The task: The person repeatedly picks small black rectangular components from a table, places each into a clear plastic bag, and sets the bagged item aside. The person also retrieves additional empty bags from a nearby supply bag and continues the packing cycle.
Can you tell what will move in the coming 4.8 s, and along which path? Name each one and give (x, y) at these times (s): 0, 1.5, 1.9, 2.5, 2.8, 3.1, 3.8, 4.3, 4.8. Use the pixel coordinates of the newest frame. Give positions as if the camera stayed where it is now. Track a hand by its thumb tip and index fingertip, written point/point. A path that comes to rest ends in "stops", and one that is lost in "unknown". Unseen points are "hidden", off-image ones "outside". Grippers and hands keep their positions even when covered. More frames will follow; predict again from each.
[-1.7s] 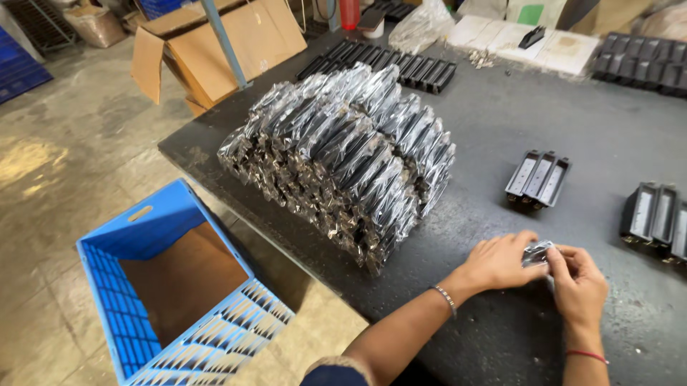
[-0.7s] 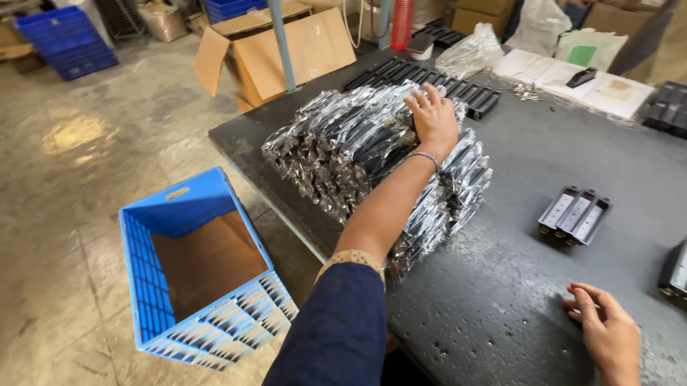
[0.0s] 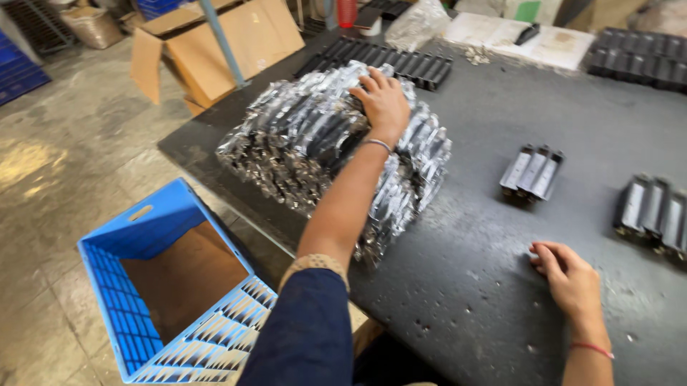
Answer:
black rectangular component: (545, 176) (545, 176) (545, 176) (545, 176) (545, 176) (545, 176) (545, 176) (584, 158) (593, 210)
left hand: (398, 85)/(385, 71) (417, 230)/(378, 195) (407, 244)/(359, 202) (418, 234)/(377, 199) (423, 213)/(381, 179) (424, 225)/(371, 186) (521, 166)/(513, 146) (526, 186)/(525, 174) (536, 195)/(535, 187)
right hand: (542, 250)/(537, 246) (461, 173)/(486, 162) (436, 167)/(455, 155) (447, 165)/(469, 152) (451, 150)/(472, 140) (459, 154)/(474, 142) (545, 176)/(558, 157) (573, 176)/(574, 159) (589, 243)/(600, 228)

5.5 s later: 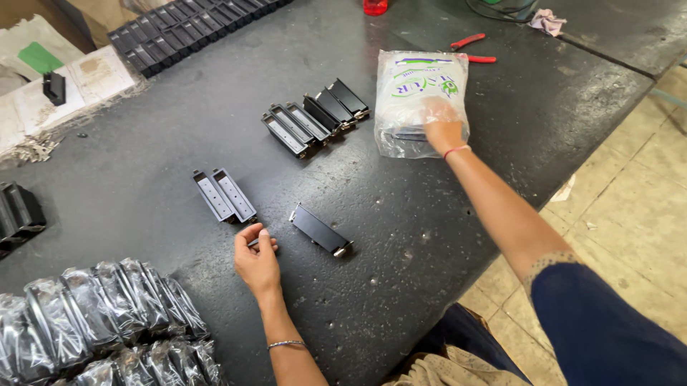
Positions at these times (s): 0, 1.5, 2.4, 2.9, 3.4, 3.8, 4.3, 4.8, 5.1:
small clear plastic bag: hidden (374, 193) (315, 202) (297, 214) (293, 207) (291, 201) (299, 189) (283, 192) (286, 192)
left hand: (262, 230)/(260, 225) (344, 222)/(299, 189) (281, 208)/(249, 205) (288, 185)/(284, 182) (277, 178)/(284, 182) (274, 184)/(274, 185) (281, 184)/(284, 181) (246, 187)/(259, 188) (248, 195)/(262, 203)
right hand: (417, 101)/(419, 92) (375, 181)/(373, 184) (317, 194)/(317, 195) (261, 223)/(262, 221) (273, 216)/(272, 213) (273, 215)/(272, 210) (278, 201)/(276, 194) (283, 197)/(281, 188) (286, 200)/(283, 190)

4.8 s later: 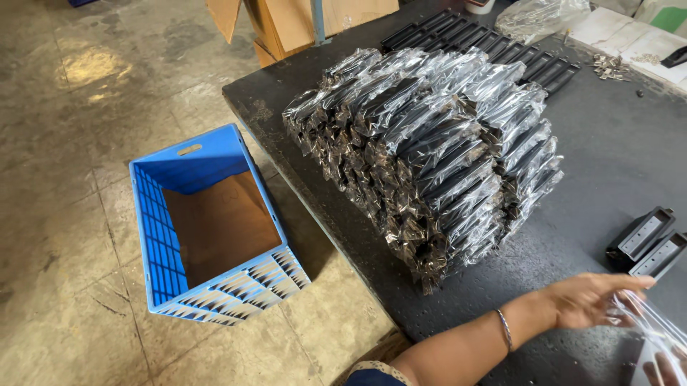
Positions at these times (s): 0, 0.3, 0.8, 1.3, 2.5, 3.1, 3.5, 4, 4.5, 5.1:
black rectangular component: (651, 367) (651, 367) (651, 367) (651, 367) (651, 367) (619, 367) outside (616, 349) (616, 344) (616, 338)
small clear plastic bag: (651, 326) (657, 332) outside outside (554, 275) (534, 261) (534, 262) (552, 286) (563, 299) (578, 306)
left hand: (651, 280)/(652, 296) (641, 284)/(637, 304) unknown

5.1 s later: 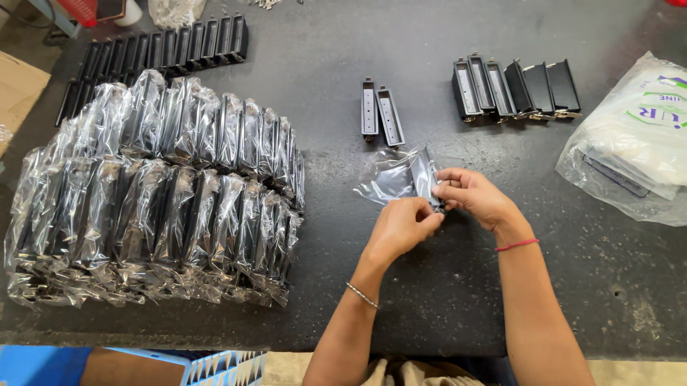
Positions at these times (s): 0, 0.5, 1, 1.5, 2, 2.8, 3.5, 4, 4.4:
black rectangular component: (426, 180) (408, 197) (401, 205) (401, 236) (408, 242) (406, 223) (414, 189) (401, 220) (404, 221)
small clear plastic bag: (397, 180) (392, 201) (397, 207) (420, 226) (410, 240) (405, 217) (408, 185) (401, 214) (404, 215)
left hand: (438, 217)/(427, 223) (463, 228)/(455, 233) (470, 234)/(459, 242) (419, 218)/(416, 210) (413, 207)/(389, 195) (398, 182)/(390, 188) (411, 196)/(389, 166) (410, 182)/(397, 179) (417, 184)/(395, 185)
right hand: (439, 192)/(434, 181) (432, 218)/(415, 204) (426, 222)/(410, 207) (446, 189)/(431, 190) (468, 171)/(459, 168) (436, 187)/(427, 181) (430, 181)/(422, 174) (420, 204)/(407, 193) (419, 205)/(408, 193)

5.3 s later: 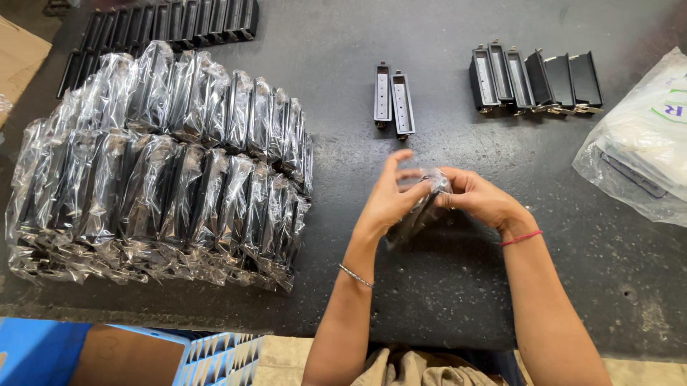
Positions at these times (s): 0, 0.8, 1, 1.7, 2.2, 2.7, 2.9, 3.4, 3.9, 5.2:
black rectangular component: (415, 212) (414, 181) (413, 180) (414, 175) (423, 174) stops
small clear plastic bag: (418, 206) (419, 177) (418, 176) (420, 173) (427, 172) (430, 172) (432, 173) (429, 175) stops
left hand: (429, 185)/(410, 153) (423, 174)/(412, 162) (421, 174)/(410, 159) (417, 175)/(422, 154) (416, 175)/(426, 157) (421, 175)/(428, 159) (426, 176)/(431, 162) (422, 179)/(425, 158) (418, 178)/(426, 158) (417, 180)/(427, 160)
right hand: (434, 201)/(422, 185) (436, 171)/(428, 156) (434, 168)/(425, 152) (430, 161)/(425, 156) (435, 156)/(424, 157) (430, 180)/(425, 160) (430, 175)/(426, 162) (436, 165)/(429, 161) (433, 161)/(435, 162) (431, 163)/(433, 159)

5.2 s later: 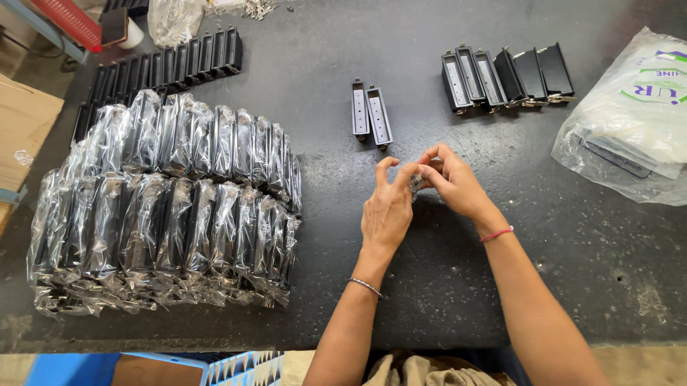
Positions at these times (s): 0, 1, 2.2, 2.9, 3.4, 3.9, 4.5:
black rectangular component: (414, 184) (415, 184) (408, 184) (408, 164) (327, 168) (302, 163) (307, 170)
small clear plastic bag: (415, 183) (417, 181) (411, 181) (409, 161) (328, 164) (302, 160) (307, 167)
left hand: (406, 186)/(413, 166) (411, 182)/(409, 166) (410, 183)/(405, 171) (408, 165)/(399, 154) (337, 158)/(324, 135) (313, 147)/(298, 127) (372, 145)/(362, 142)
right hand: (421, 168)/(422, 164) (424, 169)/(425, 169) (426, 173)/(424, 172) (418, 158)/(420, 153) (410, 161)/(410, 149) stops

